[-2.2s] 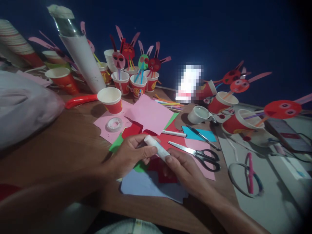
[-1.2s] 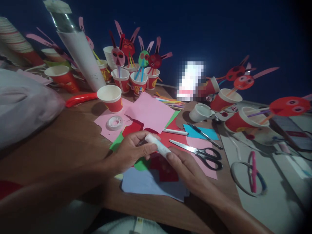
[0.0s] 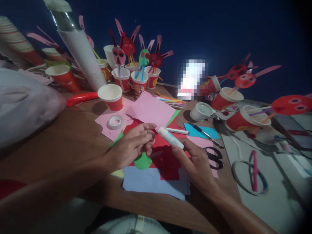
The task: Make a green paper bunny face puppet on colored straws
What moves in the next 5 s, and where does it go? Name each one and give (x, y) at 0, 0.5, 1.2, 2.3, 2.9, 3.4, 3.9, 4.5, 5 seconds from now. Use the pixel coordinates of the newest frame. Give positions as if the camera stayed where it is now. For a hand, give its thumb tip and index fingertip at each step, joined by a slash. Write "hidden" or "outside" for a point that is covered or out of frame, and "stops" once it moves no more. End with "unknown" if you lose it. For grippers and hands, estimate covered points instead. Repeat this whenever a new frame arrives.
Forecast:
translucent white glue tube: (170, 138) (162, 145) (162, 148) (156, 127) (187, 114) stops
pink paper bunny ear: hidden hidden hidden (150, 144) (150, 144) (150, 144) (149, 145) (150, 134) (145, 140)
left hand: (154, 137)/(156, 128) (150, 131)/(156, 124) (156, 138)/(163, 130) (152, 131)/(154, 119) (141, 133)/(144, 136) (142, 135)/(145, 138) (144, 138)/(147, 141) (144, 127)/(146, 134) (147, 138)/(141, 145)
right hand: (172, 148)/(171, 150) (167, 152)/(167, 150) (165, 155)/(164, 151) (167, 130)/(161, 126) (184, 119)/(187, 117) (191, 121)/(196, 117) (158, 139)/(156, 139) (164, 135)/(161, 135) (161, 149)/(155, 148)

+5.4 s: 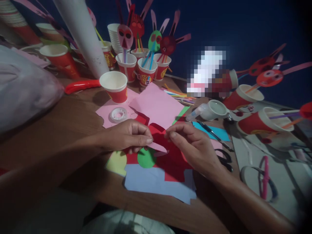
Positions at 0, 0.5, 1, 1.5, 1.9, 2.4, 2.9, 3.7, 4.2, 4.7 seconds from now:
pink paper bunny ear: (157, 147) (158, 151) (159, 163) (156, 166) (157, 166) (157, 165) (157, 165) hidden hidden hidden
left hand: (154, 141)/(147, 147) (157, 148)/(151, 152) (152, 151)/(152, 157) (150, 152)/(150, 156) (151, 153)/(151, 157) (153, 156)/(152, 156) (153, 157)/(151, 155) (155, 158)/(151, 156) (154, 157)/(151, 156) (151, 151)/(153, 157)
right hand: (172, 133)/(167, 134) (158, 149)/(159, 150) (164, 163)/(164, 165) (163, 166)/(158, 165) (163, 166)/(158, 164) (162, 164)/(156, 162) (163, 165)/(157, 163) (162, 185)/(163, 185) (157, 187)/(161, 183) (155, 186)/(160, 184)

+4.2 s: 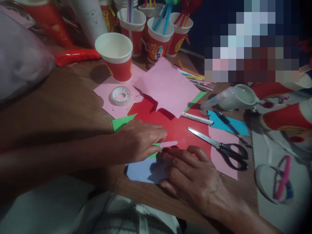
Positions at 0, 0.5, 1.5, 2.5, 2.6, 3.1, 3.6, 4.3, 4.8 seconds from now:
left hand: (161, 147)/(156, 145) (158, 141)/(159, 147) (149, 158)/(154, 157) (149, 151)/(158, 150) (146, 149)/(160, 148) (150, 137)/(155, 138) (154, 140)/(154, 136) (147, 159)/(159, 144) (149, 152)/(155, 148)
right hand: (162, 180)/(166, 175) (160, 179)/(166, 176) (163, 177)/(165, 174) (164, 174)/(167, 175) (164, 173)/(167, 176) (165, 174)/(168, 176) (184, 153)/(177, 154) (184, 149)/(179, 149) (185, 147)/(180, 148)

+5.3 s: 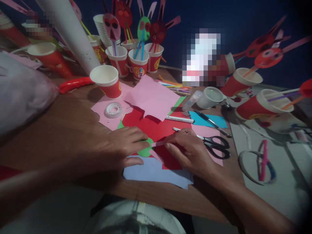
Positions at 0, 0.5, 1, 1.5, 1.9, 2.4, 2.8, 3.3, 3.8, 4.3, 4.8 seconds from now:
round green paper bunny face: (145, 147) (145, 147) (143, 150) (149, 145) (166, 123) (171, 129) (165, 133) (168, 129) (168, 129) (172, 123) (168, 104)
pink paper bunny ear: (156, 155) (156, 155) (155, 158) (153, 139) (161, 106) (164, 112) (161, 115) (164, 111) (166, 111) (170, 104) (162, 85)
pink paper bunny ear: (158, 144) (158, 143) (157, 145) (166, 150) (175, 107) (179, 115) (173, 118) (177, 115) (177, 115) (179, 111) (174, 98)
left hand: (143, 160)/(150, 147) (144, 159)/(149, 146) (142, 158)/(145, 151) (140, 140)/(145, 144) (158, 120)/(159, 131) (162, 123)/(160, 135) (162, 126)/(157, 135) (155, 119)/(153, 131) (149, 113)/(141, 130) (150, 108)/(140, 126) (154, 92)/(161, 98)
right hand: (167, 145)/(164, 147) (168, 145)/(164, 147) (168, 144)/(164, 146) (171, 143)/(168, 146) (191, 125)/(177, 130) (176, 128)/(174, 139) (170, 131)/(170, 142) (174, 128)/(174, 140) (176, 130)/(175, 141) (180, 122)/(179, 135) (176, 104)/(175, 120)

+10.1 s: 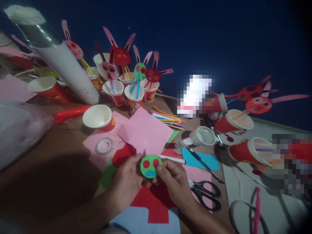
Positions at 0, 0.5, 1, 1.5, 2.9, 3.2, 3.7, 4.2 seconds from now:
round green paper bunny face: (151, 166) (156, 160) (155, 161) (154, 162) (119, 132) (127, 131) (126, 133) (128, 134)
pink paper bunny ear: (146, 150) (154, 141) (153, 141) (152, 143) (109, 111) (118, 114) (119, 116) (120, 118)
pink paper bunny ear: (161, 149) (166, 144) (166, 145) (165, 146) (130, 112) (134, 115) (133, 117) (136, 119)
left hand: (144, 153)/(151, 160) (145, 153)/(156, 160) (148, 156)/(155, 164) (149, 157)/(154, 167) (114, 138)/(112, 139) (122, 134)/(121, 136) (123, 137)/(121, 139) (123, 139)/(120, 142)
right hand: (158, 165)/(160, 178) (162, 160)/(162, 174) (162, 161)/(161, 174) (160, 162)/(159, 175) (140, 215)/(137, 214) (135, 224)/(133, 220) (147, 213)/(145, 218) (147, 211)/(142, 214)

